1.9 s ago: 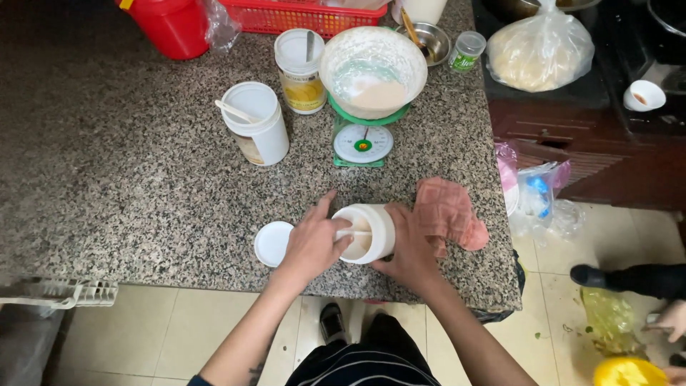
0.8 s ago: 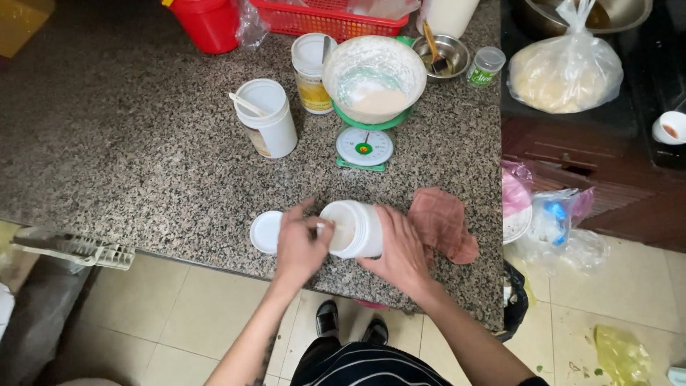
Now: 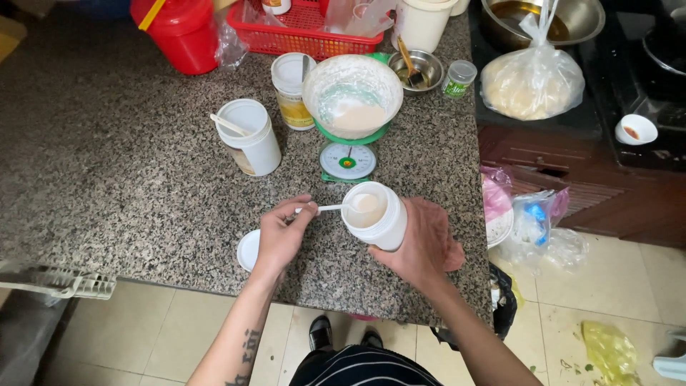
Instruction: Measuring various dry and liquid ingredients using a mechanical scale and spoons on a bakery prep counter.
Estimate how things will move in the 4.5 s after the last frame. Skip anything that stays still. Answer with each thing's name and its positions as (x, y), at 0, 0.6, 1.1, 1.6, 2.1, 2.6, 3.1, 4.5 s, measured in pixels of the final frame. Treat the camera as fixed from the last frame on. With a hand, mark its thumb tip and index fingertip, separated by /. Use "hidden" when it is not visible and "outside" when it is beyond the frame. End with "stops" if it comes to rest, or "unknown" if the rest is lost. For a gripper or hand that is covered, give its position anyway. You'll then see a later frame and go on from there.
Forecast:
white jar with orange label: (377, 218) (373, 193) (378, 187) (384, 184) (373, 206) (360, 215) (338, 228) (369, 202)
white plastic measuring spoon: (339, 207) (333, 178) (341, 169) (335, 126) (317, 136) (298, 146) (305, 210) (321, 100)
left hand: (314, 206)/(319, 209) (302, 176)/(310, 179) (313, 162)/(318, 169) (303, 124)/(314, 134) (323, 96)/(325, 101) (274, 142)/(278, 149) (302, 208)/(302, 212) (292, 97)/(299, 108)
right hand: (369, 248)/(399, 200) (360, 228)/(395, 183) (363, 223)/(401, 177) (361, 221)/(407, 175) (358, 238)/(395, 198) (346, 249)/(379, 206) (337, 265)/(356, 218) (357, 235)/(386, 192)

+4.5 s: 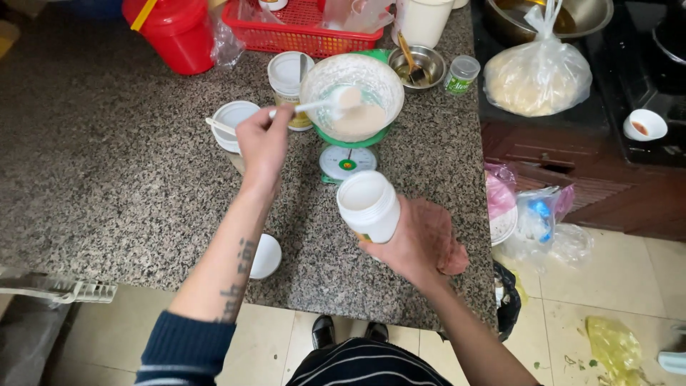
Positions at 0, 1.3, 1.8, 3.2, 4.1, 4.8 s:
white jar with orange label: (370, 208) (369, 215) (362, 212) (331, 244) (326, 225) (322, 220)
small white screw lid: (264, 256) (264, 256) (264, 256) (306, 229) (295, 197) (288, 209)
white plastic measuring spoon: (318, 104) (316, 85) (330, 207) hidden hidden hidden
left hand: (288, 102)/(296, 113) (287, 85)/(295, 94) (310, 192)/(316, 196) (330, 230)/(304, 202) (310, 197)/(299, 175) (293, 208)/(282, 179)
right hand: (358, 242)/(388, 197) (350, 251)/(385, 209) (343, 248)/(377, 206) (336, 269)/(341, 214) (325, 248)/(333, 191) (333, 248)/(328, 192)

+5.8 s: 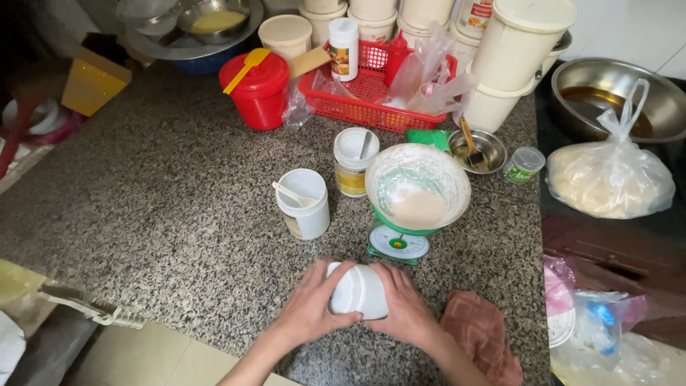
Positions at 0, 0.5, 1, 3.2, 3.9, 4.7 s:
white jar with orange label: (363, 292) (272, 250) (238, 241) stops
small white screw lid: (343, 289) (256, 231) (224, 223) stops
open jar with yellow label: (355, 162) (355, 162) (357, 163) outside hidden outside
left hand: (357, 320)/(354, 266) (282, 263)/(274, 212) (347, 146)/(331, 139) outside unknown
right hand: (363, 327)/(372, 265) (374, 311)/(382, 277) (389, 309)/(397, 285) outside/(155, 376) unknown

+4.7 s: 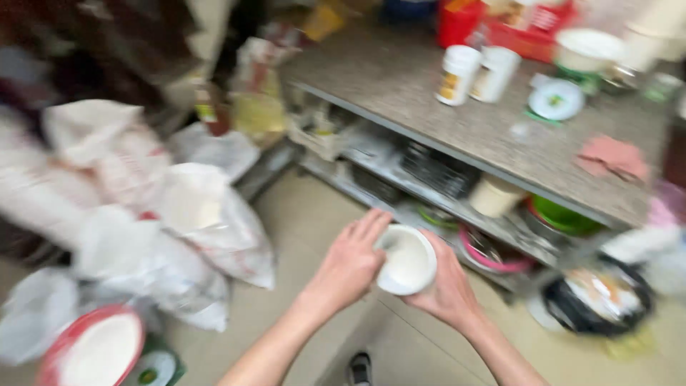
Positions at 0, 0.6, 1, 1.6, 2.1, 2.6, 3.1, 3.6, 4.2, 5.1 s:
open jar with yellow label: (405, 261) (489, 211) (537, 175) (569, 117) (583, 109) (594, 111) (581, 122) (562, 117) (568, 124) (579, 111)
metal spoon: (416, 225) (484, 207) (536, 178) (547, 110) (563, 89) (589, 32) (599, 19) (559, 92) (573, 122) (560, 96)
left hand: (380, 261)/(373, 258) (474, 209)/(470, 211) (521, 174)/(522, 176) (524, 102)/(529, 107) (543, 81)/(546, 90) (564, 31)/(568, 40) (580, 26)/(580, 29) (553, 85)/(545, 95) (568, 117)/(558, 126) (541, 94)/(543, 99)
right hand: (400, 295)/(426, 232) (477, 235)/(522, 194) (525, 199)/(567, 160) (550, 136)/(595, 111) (565, 118)/(606, 104) (574, 123)/(617, 105) (567, 134)/(601, 116) (551, 132)/(588, 106) (556, 143)/(596, 110) (561, 124)/(601, 103)

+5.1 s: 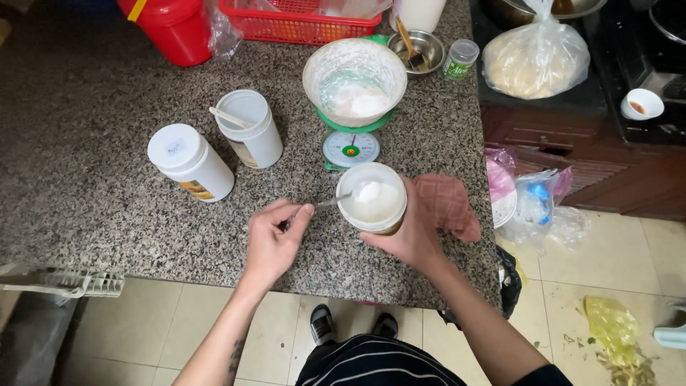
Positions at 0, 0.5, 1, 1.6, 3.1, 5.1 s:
open jar with yellow label: (373, 200) (375, 195) (381, 204) (370, 220) (268, 172) (250, 112)
metal spoon: (338, 199) (336, 190) (341, 86) (306, 136) hidden hidden
left hand: (309, 209)/(315, 218) (300, 194)/(309, 202) (322, 117)/(322, 123) (272, 157)/(279, 159) (247, 174)/(242, 170) (259, 188)/(248, 174)
right hand: (357, 237)/(395, 173) (361, 232)/(399, 169) (361, 237)/(403, 180) (356, 247)/(389, 192) (342, 232)/(349, 190) outside

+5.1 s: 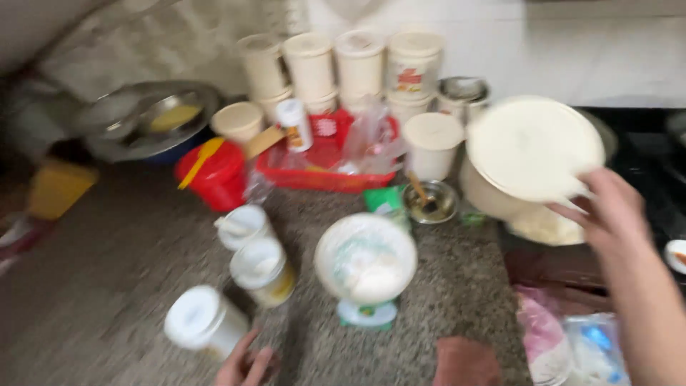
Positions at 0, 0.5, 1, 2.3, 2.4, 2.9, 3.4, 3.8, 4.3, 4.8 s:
cream plastic tub: (520, 172) (419, 297) outside outside outside outside outside outside outside outside
large cream round lid: (535, 148) (423, 268) (335, 362) outside outside (245, 381) outside stops
green plastic scoop: hidden hidden hidden hidden hidden outside outside (362, 376) outside outside

